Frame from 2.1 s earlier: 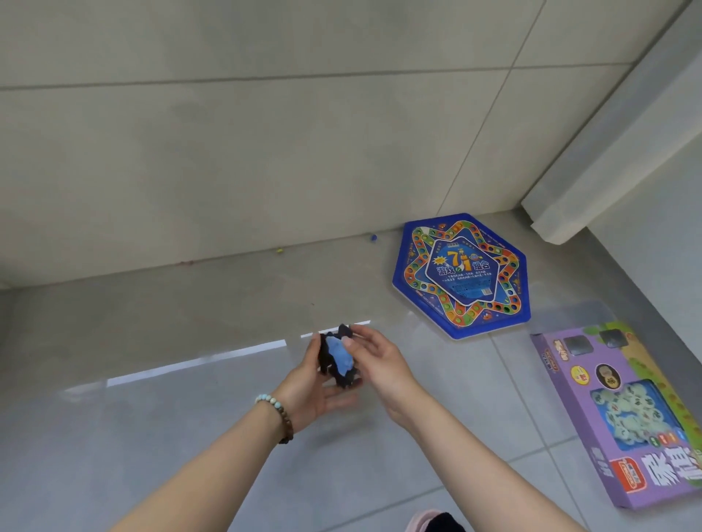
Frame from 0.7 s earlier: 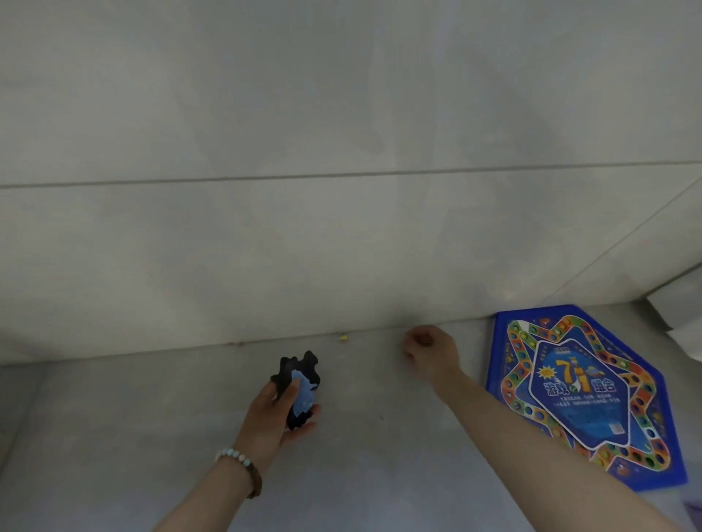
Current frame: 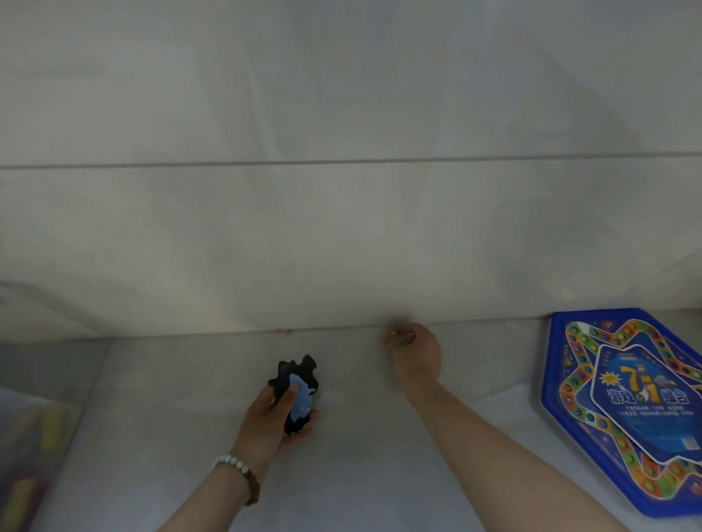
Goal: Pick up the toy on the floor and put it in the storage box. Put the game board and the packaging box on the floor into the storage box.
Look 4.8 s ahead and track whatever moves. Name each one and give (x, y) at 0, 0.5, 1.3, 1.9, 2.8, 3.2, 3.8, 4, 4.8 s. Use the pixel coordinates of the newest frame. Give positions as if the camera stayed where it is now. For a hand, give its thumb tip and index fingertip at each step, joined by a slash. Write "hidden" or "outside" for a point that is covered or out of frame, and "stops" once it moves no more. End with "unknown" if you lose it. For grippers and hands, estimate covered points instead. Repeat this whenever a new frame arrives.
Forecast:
black and blue puzzle pieces: (296, 393) (128, 471) hidden hidden hidden hidden hidden hidden hidden
small blue game piece: (373, 409) outside hidden hidden hidden hidden hidden hidden hidden
small yellow game piece: (361, 375) (290, 482) hidden hidden hidden hidden hidden hidden hidden
clear plastic storage box: (27, 466) (27, 466) (3, 491) (50, 449) (337, 354) (349, 359) (332, 358) stops
left hand: (298, 380)/(302, 379) (127, 458)/(143, 459) outside outside outside unknown
right hand: (393, 334)/(391, 334) (286, 457)/(259, 498) outside outside outside outside outside outside outside

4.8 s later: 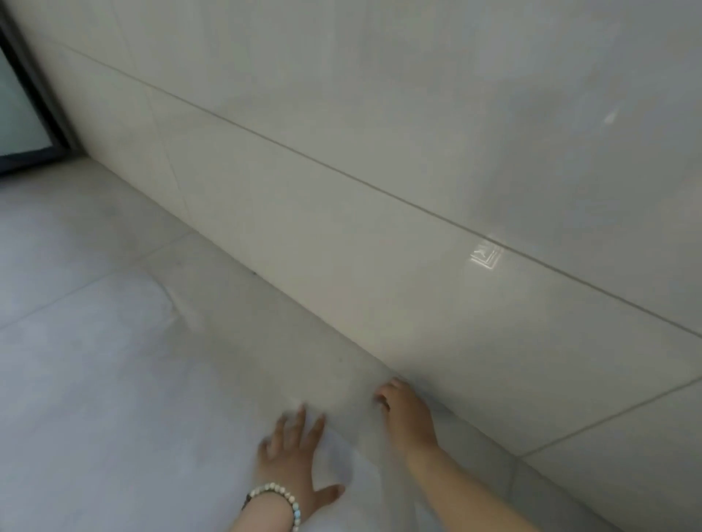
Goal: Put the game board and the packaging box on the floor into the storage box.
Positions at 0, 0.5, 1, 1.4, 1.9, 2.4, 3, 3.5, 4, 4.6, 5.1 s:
left hand: (344, 480)/(323, 400) outside/(314, 451) unknown
right hand: (381, 399)/(374, 396) (440, 460)/(442, 453) unknown

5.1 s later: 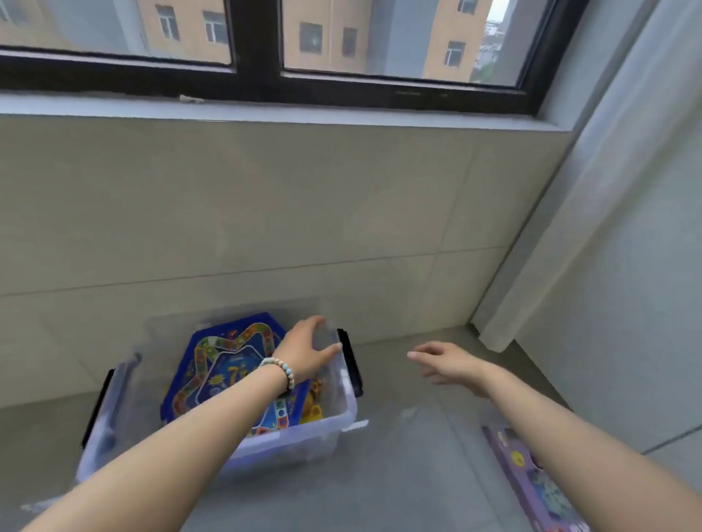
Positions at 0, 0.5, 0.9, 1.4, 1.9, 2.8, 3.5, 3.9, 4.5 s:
clear plastic storage box: (225, 400) (225, 400) (225, 400) (225, 400) (225, 400) (232, 389) (239, 412) (334, 469) outside
purple chess packaging box: (537, 483) (537, 483) (558, 491) (539, 469) (430, 320) outside stops
left hand: (342, 343)/(324, 315) (511, 422)/(479, 394) (542, 439)/(501, 411) (497, 422)/(483, 409) (344, 318)/(333, 300) (176, 411)/(107, 386) (160, 387)/(126, 420) (258, 379)/(208, 381) (477, 505)/(422, 497)
right hand: (406, 354)/(408, 356) (627, 528)/outside (580, 513)/outside (571, 504)/(593, 517) (464, 337)/(489, 317) (287, 362)/(342, 348) (320, 358)/(348, 362) (447, 455)/(483, 447) outside

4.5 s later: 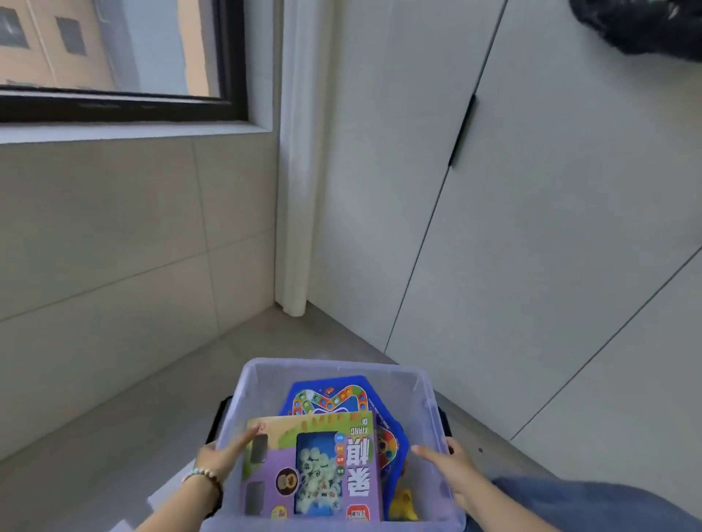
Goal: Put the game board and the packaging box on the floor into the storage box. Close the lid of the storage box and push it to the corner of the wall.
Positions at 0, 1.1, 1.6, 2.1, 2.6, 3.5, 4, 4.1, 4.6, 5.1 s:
clear plastic storage box: (332, 455) (333, 442) (309, 424) (294, 422) stops
clear lid with black handle: hidden hidden hidden hidden outside outside outside outside (564, 430) (342, 365)
left hand: (263, 427)/(231, 452) (257, 485)/(212, 450) (239, 483)/(182, 449) (390, 392)/(362, 365) (469, 462)/(433, 426) outside outside/(515, 512) outside/(510, 492) (508, 395)/(434, 365) (273, 359)/(223, 339)
right hand: (410, 445)/(435, 438) (414, 468)/(424, 451) (364, 442)/(392, 415) (539, 383)/(549, 372) (617, 451)/(615, 445) outside outside outside outside (418, 373)/(463, 348)

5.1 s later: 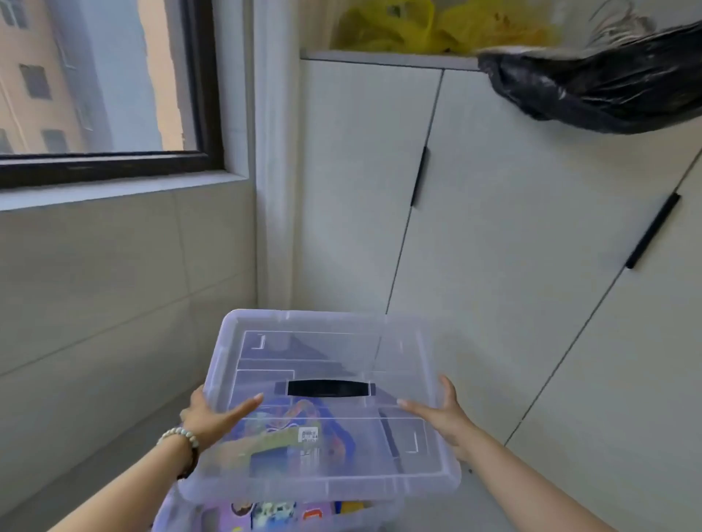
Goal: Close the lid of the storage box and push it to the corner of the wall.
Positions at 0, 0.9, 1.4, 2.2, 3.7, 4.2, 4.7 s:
clear plastic storage box: (280, 499) (280, 499) (280, 499) (287, 489) (245, 368) (248, 380) (252, 391)
clear lid with black handle: (326, 398) (285, 444) (285, 446) (286, 450) (232, 323) (236, 333) (240, 343)
left hand: (260, 400)/(209, 384) (221, 470)/(161, 454) (177, 484)/(132, 491) (187, 461)/(137, 494) unknown
right hand: (397, 400)/(437, 371) (330, 457)/(367, 410) (359, 435)/(381, 463) (368, 427)/(378, 419) (279, 260)/(283, 284) unknown

